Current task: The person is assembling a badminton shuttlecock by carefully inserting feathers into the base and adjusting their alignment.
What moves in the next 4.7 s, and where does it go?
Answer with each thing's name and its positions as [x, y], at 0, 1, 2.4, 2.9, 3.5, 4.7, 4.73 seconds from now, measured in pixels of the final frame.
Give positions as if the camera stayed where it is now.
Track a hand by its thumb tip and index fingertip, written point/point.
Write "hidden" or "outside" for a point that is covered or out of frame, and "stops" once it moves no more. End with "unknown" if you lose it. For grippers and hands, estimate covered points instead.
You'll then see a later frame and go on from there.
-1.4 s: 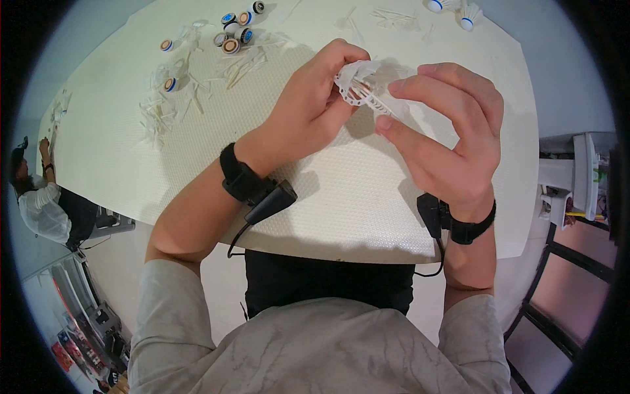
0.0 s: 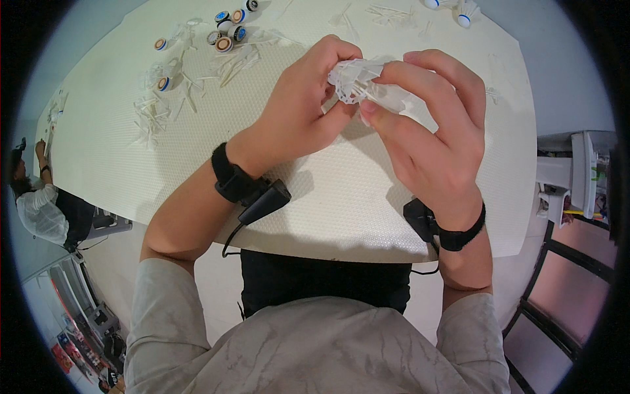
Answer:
white shuttlecock with blue band: [364, 84] [365, 83] [376, 80] [361, 70] [274, 24] [315, 35] [319, 39]
left hand: [355, 99]/[361, 61] [357, 105]/[358, 64] [366, 104]/[354, 82] [353, 89]/[344, 71] [311, 33]/[312, 36] [348, 55]/[341, 40] [353, 61]/[344, 45]
right hand: [382, 108]/[380, 103] [383, 112]/[382, 97] [378, 92]/[381, 84] [364, 85]/[366, 71] [393, 61]/[385, 40] [359, 65]/[357, 41] [356, 68]/[354, 44]

